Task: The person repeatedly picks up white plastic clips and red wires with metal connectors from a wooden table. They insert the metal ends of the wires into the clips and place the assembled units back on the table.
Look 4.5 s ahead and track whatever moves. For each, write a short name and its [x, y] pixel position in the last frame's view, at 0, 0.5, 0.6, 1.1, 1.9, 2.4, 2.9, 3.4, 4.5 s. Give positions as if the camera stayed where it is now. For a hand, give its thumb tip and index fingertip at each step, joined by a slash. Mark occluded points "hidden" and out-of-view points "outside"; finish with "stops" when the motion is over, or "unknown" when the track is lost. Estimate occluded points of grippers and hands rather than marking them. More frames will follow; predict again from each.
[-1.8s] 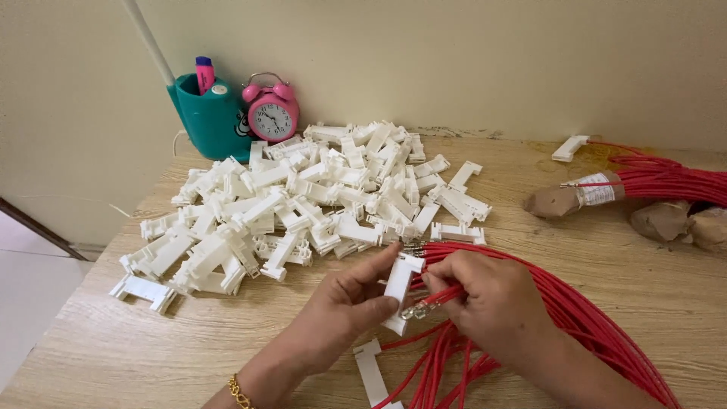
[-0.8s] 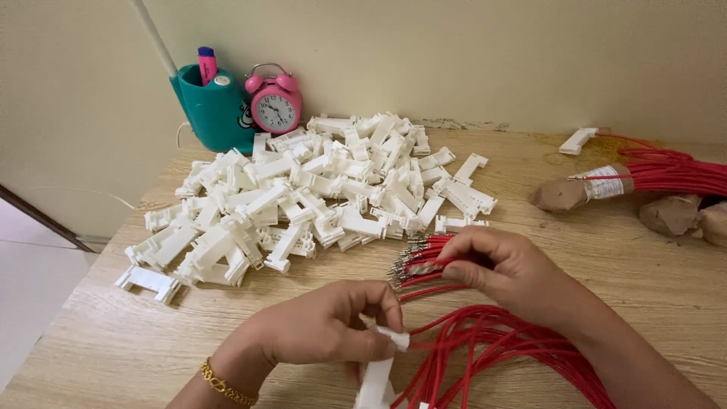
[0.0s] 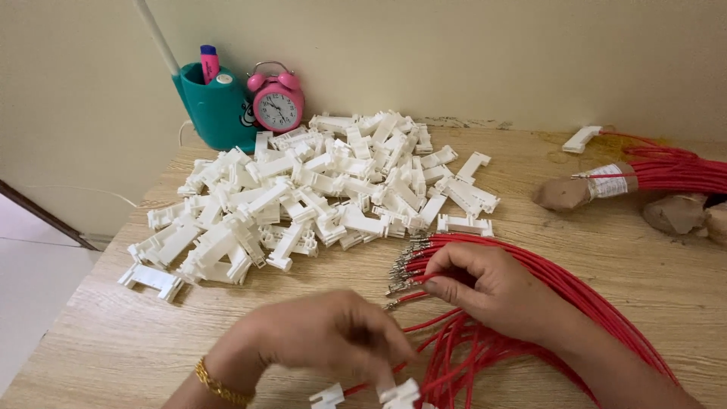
white plastic clip: [392, 375] [400, 352] stops
white plastic clip: [365, 223] [365, 223] [365, 223] [401, 219] [373, 221] [369, 251] [366, 252] [386, 243] [394, 262]
red wire with metal connector: hidden [436, 269] [438, 266] [459, 237] [461, 230] [441, 257] [436, 260] [463, 243] [452, 241]
left hand: [389, 390]/[409, 371] [342, 248]/[352, 240] [357, 247]/[360, 233] [401, 235]/[399, 211] [375, 212]/[389, 226] [404, 253]/[400, 241] [401, 249]/[396, 238] [397, 259]/[413, 233] [398, 278]/[391, 224]
right hand: [427, 285]/[432, 288] [432, 277]/[438, 284] [434, 274]/[439, 281] [458, 246]/[457, 253] [459, 240]/[464, 256] [435, 265]/[449, 279] [427, 276]/[425, 260] [450, 252]/[445, 249] [453, 253]/[449, 250]

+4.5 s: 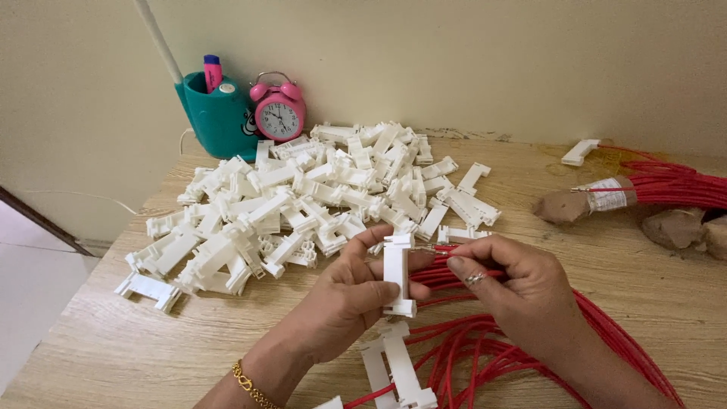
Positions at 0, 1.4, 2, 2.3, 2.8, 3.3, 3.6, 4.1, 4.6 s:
white plastic clip: [396, 274] [398, 273] [399, 273] [401, 275] [409, 281] [411, 278] [413, 277] [405, 276] hidden
left hand: [400, 290]/[394, 235] [394, 285]/[401, 237] [396, 287]/[405, 232] [398, 290]/[405, 230] [406, 296]/[413, 237] [410, 290]/[410, 228] [412, 292]/[417, 246] [399, 292]/[407, 220] outside
right hand: [455, 265]/[451, 262] [455, 271]/[451, 264] [457, 268]/[451, 261] [452, 270]/[450, 270] [451, 275]/[448, 276] [452, 272]/[443, 259] [455, 270]/[452, 265] [466, 250]/[452, 255] [429, 286]/[431, 291]

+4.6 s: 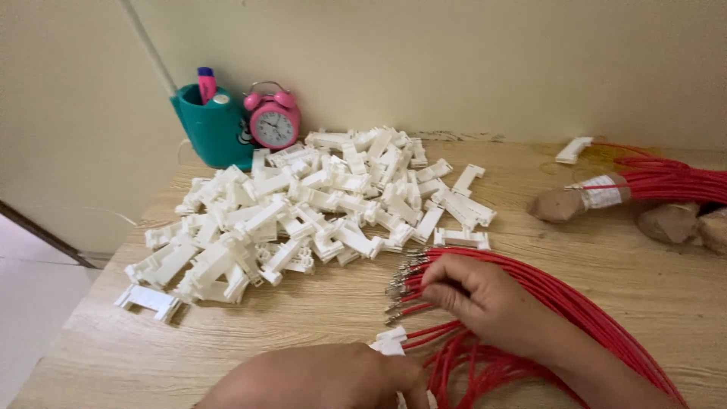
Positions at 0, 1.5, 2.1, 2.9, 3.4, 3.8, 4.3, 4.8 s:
white plastic clip: hidden [388, 240] [397, 255] [400, 255] [401, 258] [402, 260] stops
red wire with metal connector: hidden [449, 242] [437, 256] [458, 243] [456, 245] [452, 250] stops
left hand: outside [372, 232]/[388, 225] [391, 276]/[404, 240] [393, 261]/[396, 225] [396, 266]/[399, 228] [400, 268]/[401, 229] [401, 269]/[403, 230] [405, 273]/[407, 231]
right hand: [424, 290]/[426, 296] [454, 255]/[450, 259] [442, 269]/[432, 257] [468, 253]/[466, 257] [465, 255]/[461, 251] [469, 258]/[461, 261] [465, 257]/[458, 255] [460, 261]/[455, 262]

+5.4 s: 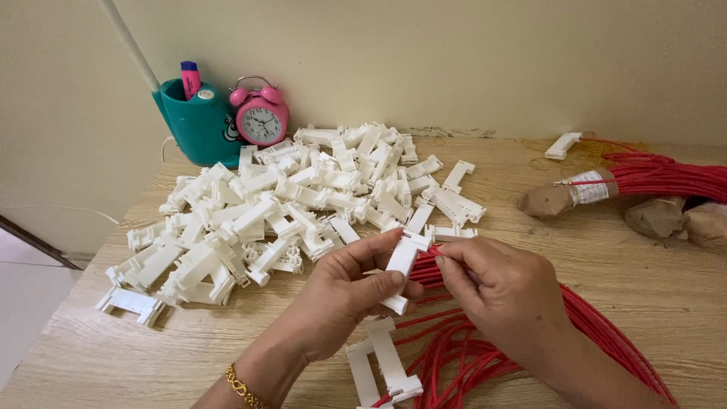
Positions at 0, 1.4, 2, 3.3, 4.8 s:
white plastic clip: [389, 358] [381, 344] [385, 390] [372, 356] [372, 356]
white plastic clip: hidden hidden hidden [332, 208] [385, 250]
red wire with metal connector: [427, 318] [416, 313] [418, 347] [419, 323] [419, 323]
left hand: [402, 277]/[406, 237] [382, 297]/[393, 301] [368, 356]/[378, 360] [316, 205]/[316, 203] [386, 268]/[385, 218]
right hand: [443, 260]/[439, 255] [431, 299]/[434, 297] [431, 293]/[436, 301] [443, 254]/[447, 265] [449, 254]/[447, 258]

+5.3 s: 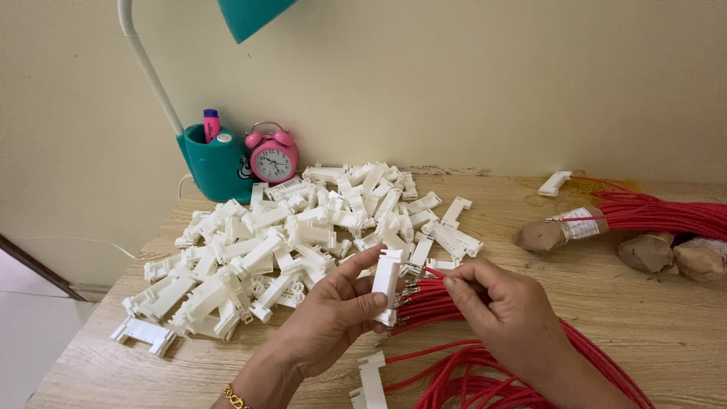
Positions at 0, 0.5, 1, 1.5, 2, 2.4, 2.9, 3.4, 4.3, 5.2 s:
white plastic clip: [386, 285] [388, 287] [400, 302] [424, 358] outside outside hidden hidden hidden hidden
white plastic clip: hidden hidden [360, 273] [360, 273] [364, 286] [367, 293] [376, 260] [401, 280] [378, 277] [386, 290]
red wire with metal connector: [437, 273] [438, 276] [435, 285] [439, 311] hidden hidden hidden hidden hidden hidden
red wire with metal connector: hidden hidden hidden hidden hidden hidden [432, 298] [416, 294] [409, 305] [433, 276]
left hand: [386, 298]/[387, 250] [391, 302]/[392, 251] [402, 320]/[407, 262] [339, 264]/[358, 240] [368, 305]/[373, 285] [358, 299]/[367, 293] [356, 270]/[361, 255] [377, 276]/[389, 270] [386, 287]/[367, 253] [381, 285]/[383, 252]
right hand: [449, 286]/[446, 291] [450, 285]/[455, 303] [442, 295]/[450, 314] [450, 312]/[443, 324] [430, 326]/[426, 326] [425, 329]/[431, 326] [434, 301]/[440, 312] [427, 301]/[425, 300] [418, 315]/[420, 325] [445, 290]/[442, 291]

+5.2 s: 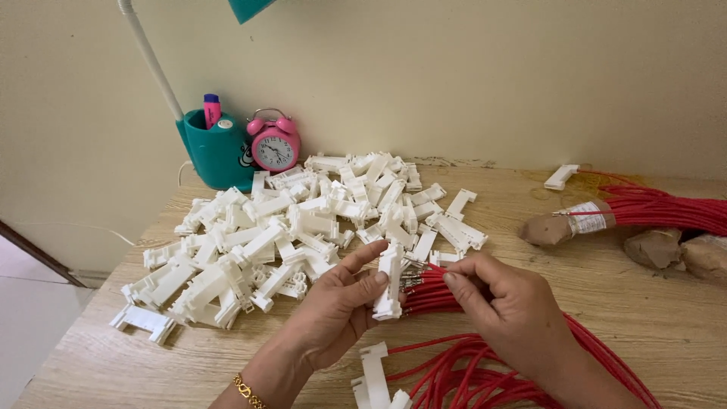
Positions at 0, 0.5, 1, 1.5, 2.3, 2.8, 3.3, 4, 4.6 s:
white plastic clip: [390, 282] [393, 288] [393, 289] [393, 287] [460, 351] outside outside outside hidden
red wire with metal connector: [438, 268] [439, 269] [440, 275] [438, 277] [452, 301] hidden hidden hidden hidden
red wire with metal connector: hidden hidden hidden hidden hidden hidden [437, 288] [447, 265] [446, 269]
left hand: [385, 277]/[387, 243] [391, 284]/[389, 255] [394, 287]/[392, 252] [395, 285]/[391, 246] [344, 251]/[359, 231] [348, 261]/[363, 250] [351, 292]/[350, 270] [332, 280]/[343, 281] [419, 265]/[392, 261]
right hand: [451, 282]/[447, 284] [452, 282]/[449, 282] [456, 286]/[453, 297] [450, 290]/[448, 296] [463, 302]/[454, 313] [434, 312]/[437, 302] [441, 301]/[444, 299] [453, 280]/[457, 272] [450, 278]/[452, 272]

